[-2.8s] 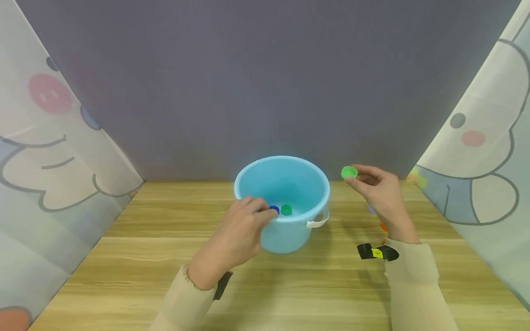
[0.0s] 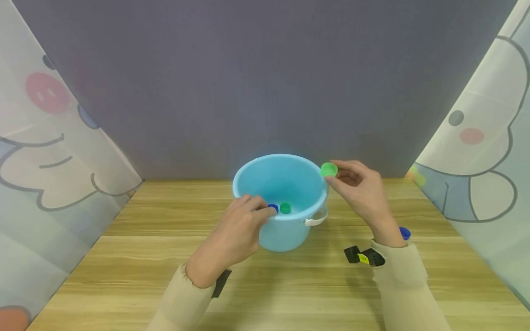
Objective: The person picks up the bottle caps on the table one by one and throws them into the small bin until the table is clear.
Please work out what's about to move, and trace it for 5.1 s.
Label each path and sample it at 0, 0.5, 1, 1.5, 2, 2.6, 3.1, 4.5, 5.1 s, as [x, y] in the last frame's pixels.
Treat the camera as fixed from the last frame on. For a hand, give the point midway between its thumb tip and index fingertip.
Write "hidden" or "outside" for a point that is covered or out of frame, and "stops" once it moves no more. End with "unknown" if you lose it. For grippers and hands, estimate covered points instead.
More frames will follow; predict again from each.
light green bottle cap: [329, 170] [325, 170] [320, 171] [314, 174] [310, 175] [303, 178] [302, 178] [283, 212] [283, 212]
right hand: [331, 172] [328, 173] [322, 174] [316, 176] [312, 177] [304, 180] [302, 181] [307, 180] [306, 180]

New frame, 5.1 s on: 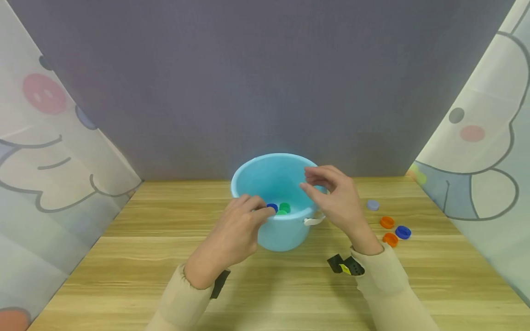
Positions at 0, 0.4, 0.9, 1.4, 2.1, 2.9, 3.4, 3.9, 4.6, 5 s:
right hand: [305, 180] [303, 181] [305, 181] [311, 184] [322, 184] [336, 185] [342, 192] [346, 198] [354, 199] unknown

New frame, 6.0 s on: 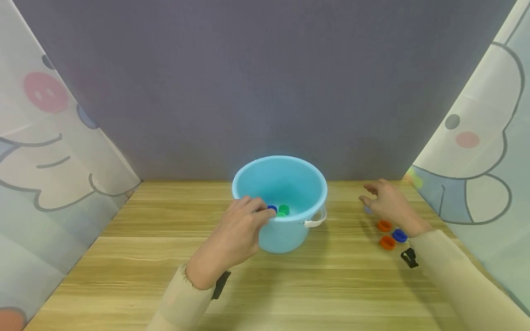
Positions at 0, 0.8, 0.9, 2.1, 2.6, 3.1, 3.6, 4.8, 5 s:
lavender bottle cap: [369, 210] [369, 210] [369, 210] [369, 210] [370, 208] [370, 207] [370, 207] [367, 199] [366, 198]
right hand: [366, 194] [370, 195] [371, 195] [373, 204] [374, 213] [375, 217] [376, 216] [369, 203] [368, 201]

